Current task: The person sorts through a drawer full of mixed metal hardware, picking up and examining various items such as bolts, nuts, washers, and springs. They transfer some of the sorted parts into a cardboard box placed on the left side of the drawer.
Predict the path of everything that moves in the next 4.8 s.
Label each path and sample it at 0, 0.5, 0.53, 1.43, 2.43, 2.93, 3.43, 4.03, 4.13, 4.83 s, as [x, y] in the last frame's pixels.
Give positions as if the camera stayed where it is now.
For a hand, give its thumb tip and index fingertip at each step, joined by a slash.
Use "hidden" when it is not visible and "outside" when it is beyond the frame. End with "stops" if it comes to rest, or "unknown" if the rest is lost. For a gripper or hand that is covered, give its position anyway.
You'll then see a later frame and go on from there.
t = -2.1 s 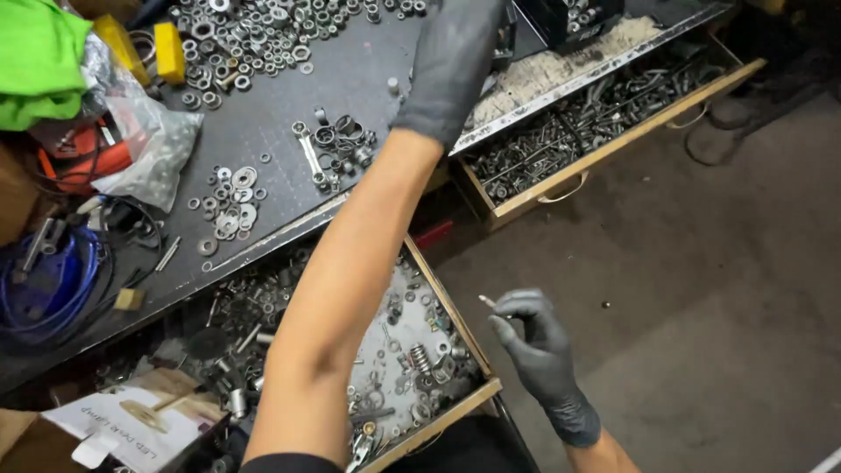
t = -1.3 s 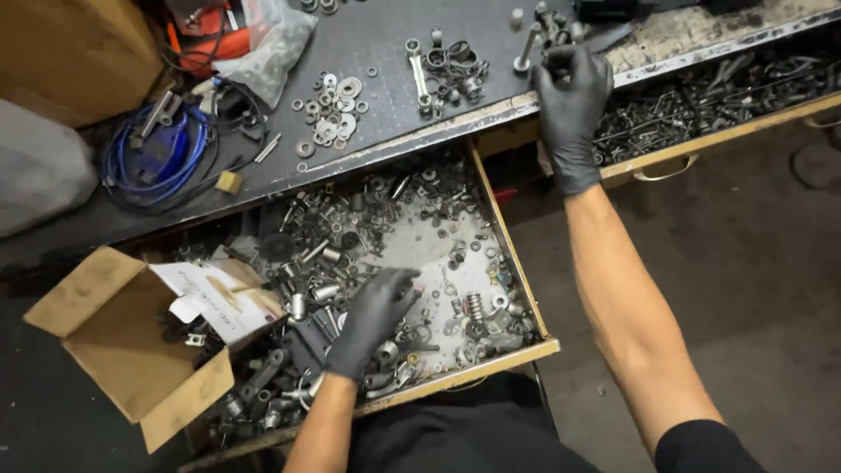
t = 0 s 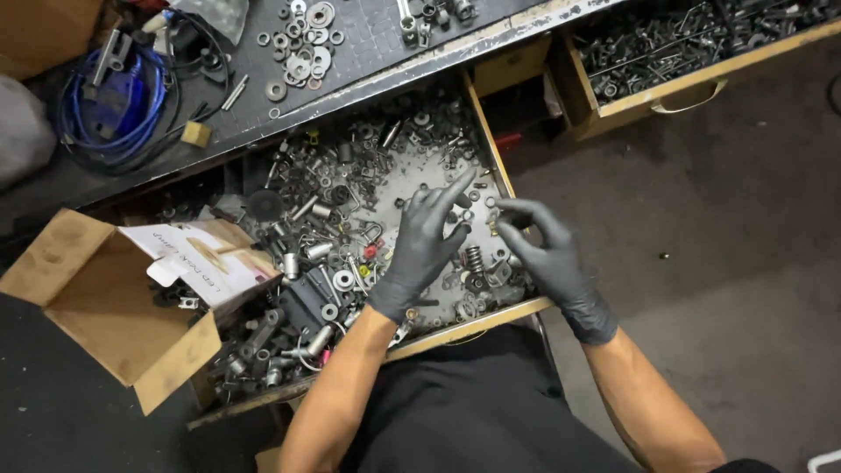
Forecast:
left hand: [464, 229]/[471, 174] [476, 236]/[489, 187] [478, 236]/[488, 182] [425, 265]/[427, 229] [415, 247]/[418, 245] [471, 207]/[479, 192] [397, 271]/[399, 257] [343, 356]/[321, 316] [293, 358]/[266, 334] [364, 317]/[367, 276]
right hand: [492, 225]/[495, 197] [479, 233]/[486, 211] [480, 229]/[486, 208] outside/[495, 1] [539, 214]/[537, 192] [543, 213]/[541, 192] [505, 230]/[502, 210] [356, 353]/[341, 323] [361, 346]/[344, 319] [450, 204]/[444, 174]

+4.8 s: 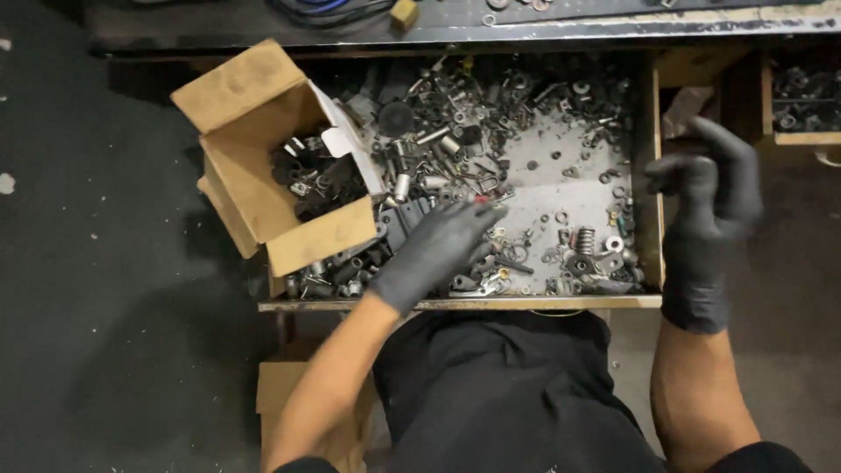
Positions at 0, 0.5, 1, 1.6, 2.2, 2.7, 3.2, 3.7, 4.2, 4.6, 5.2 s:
left hand: [490, 254]/[506, 215] [457, 258]/[448, 252] [484, 277]/[491, 245] [483, 260]/[488, 241] [479, 251]/[480, 224] [488, 234]/[489, 202] [484, 255]/[482, 218] [480, 276]/[483, 253] [447, 205]/[443, 161] [435, 209]/[426, 190] [444, 195]/[445, 186]
right hand: [701, 157]/[694, 127] [588, 230]/[580, 213] [571, 235]/[564, 221] [543, 276]/[525, 260] [509, 222]/[495, 189] [525, 284]/[525, 274] [514, 209]/[509, 188] [474, 227]/[445, 197] [504, 248]/[501, 236] [468, 183]/[468, 179] [465, 203]/[460, 193]

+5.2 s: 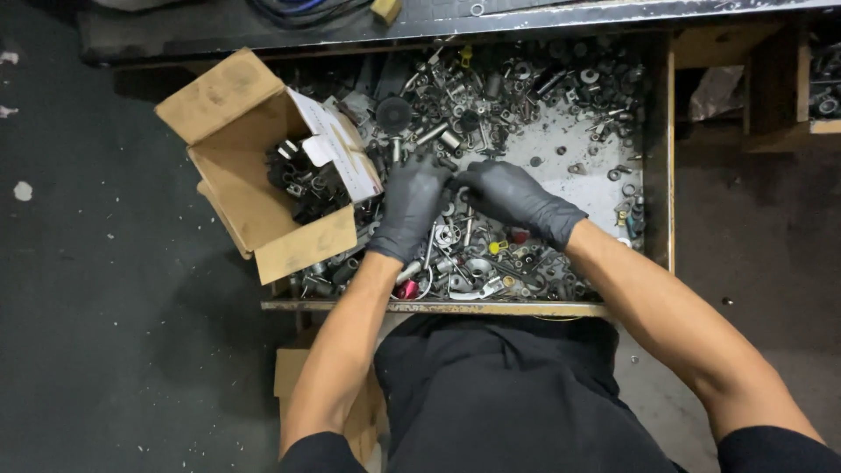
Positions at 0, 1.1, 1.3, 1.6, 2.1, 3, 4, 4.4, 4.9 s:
small dark metal clip: hidden hidden hidden hidden [491, 154] [507, 162] [519, 189] [355, 214] [280, 208]
left hand: [448, 194]/[448, 185] [435, 180]/[441, 171] [447, 198]/[442, 191] [438, 207]/[434, 199] [436, 158]/[441, 164] [451, 169]/[447, 171] [513, 195]/[518, 186] [427, 249]/[430, 232] [393, 270]/[396, 251]
right hand: [468, 203]/[463, 192] [474, 209]/[473, 203] [479, 204]/[476, 197] [460, 205]/[464, 203] [495, 173]/[501, 168] [515, 164]/[505, 153] [522, 185]/[519, 173] [358, 209]/[355, 193] [285, 200]/[274, 188]

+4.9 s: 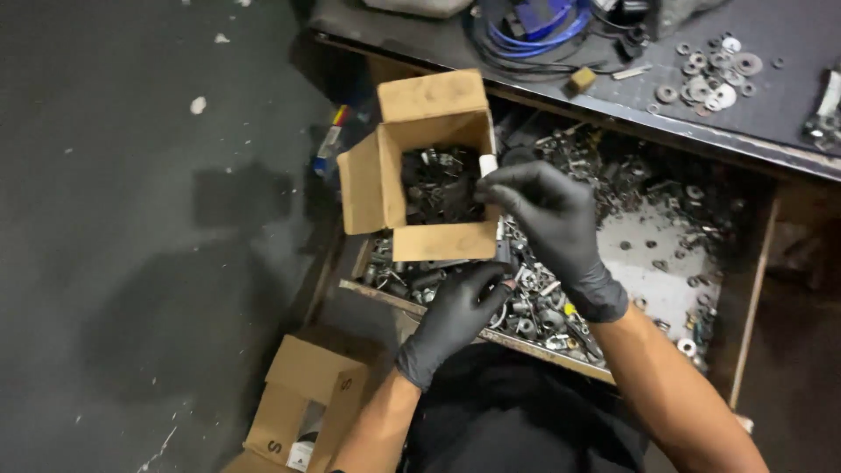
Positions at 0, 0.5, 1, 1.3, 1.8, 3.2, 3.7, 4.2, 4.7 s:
left hand: [515, 283]/[518, 268] [527, 281]/[533, 269] [555, 267]/[564, 251] [566, 254]/[580, 209] [559, 284]/[561, 257] [562, 284]/[559, 260] [546, 301]/[553, 283] [538, 251]/[547, 237] [567, 217]/[563, 213]
right hand: [484, 187]/[485, 174] [479, 183]/[460, 161] [683, 242]/[671, 229] [669, 285]/[661, 266] [591, 236]/[592, 226] [563, 252]/[562, 232] [544, 238]/[546, 225] [564, 254]/[575, 244] [631, 243]/[631, 227]

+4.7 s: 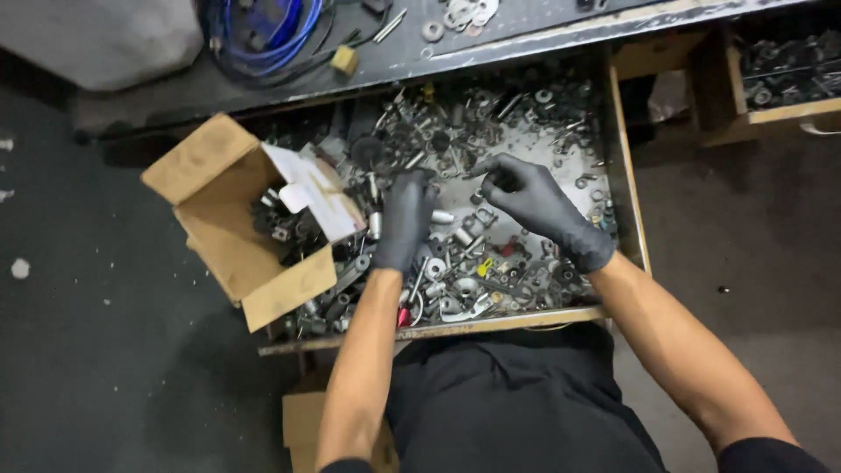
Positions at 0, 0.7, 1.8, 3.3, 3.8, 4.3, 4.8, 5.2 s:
silver hex nut: hidden [541, 205] [541, 204] [522, 251] [522, 251] [548, 248] hidden hidden
silver threaded bolt: hidden hidden hidden [539, 249] [543, 250] [559, 249] [589, 240] [605, 228]
left hand: [436, 186]/[433, 184] [560, 215]/[550, 184] [542, 216]/[542, 198] [515, 255]/[525, 249] [515, 256]/[523, 249] [557, 261]/[549, 248] [505, 234]/[536, 201] [496, 257]/[520, 225]
right hand: [484, 192]/[478, 176] [556, 196]/[564, 186] unknown

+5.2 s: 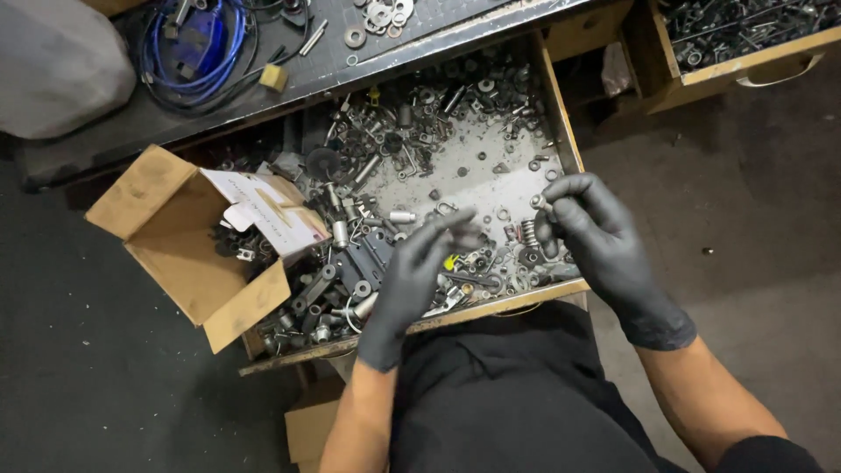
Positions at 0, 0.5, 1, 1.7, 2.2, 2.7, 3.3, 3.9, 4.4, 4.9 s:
silver threaded bolt: [541, 204] [508, 237] [509, 234] [562, 206] [568, 205] [523, 242] [525, 248] [525, 252] [531, 253] [542, 258]
small steel nut: hidden hidden hidden hidden hidden [507, 237] [509, 245] [510, 251] [515, 249] [525, 257]
left hand: [442, 246]/[462, 212] [501, 263]/[512, 239] [495, 227]/[506, 219] [482, 119]/[474, 111] [499, 156]/[495, 155] [503, 236]/[506, 223] [510, 255]/[507, 223] [524, 271]/[523, 227] [525, 264]/[527, 244] [533, 268]/[532, 248]
right hand: [559, 206]/[545, 196] [509, 252]/[500, 230] [511, 239]/[516, 235] [572, 216]/[555, 199] [565, 211]/[573, 193] [532, 255]/[540, 237] [527, 259]/[534, 241] [525, 259]/[528, 242] [531, 261]/[536, 240] [549, 262]/[547, 243]

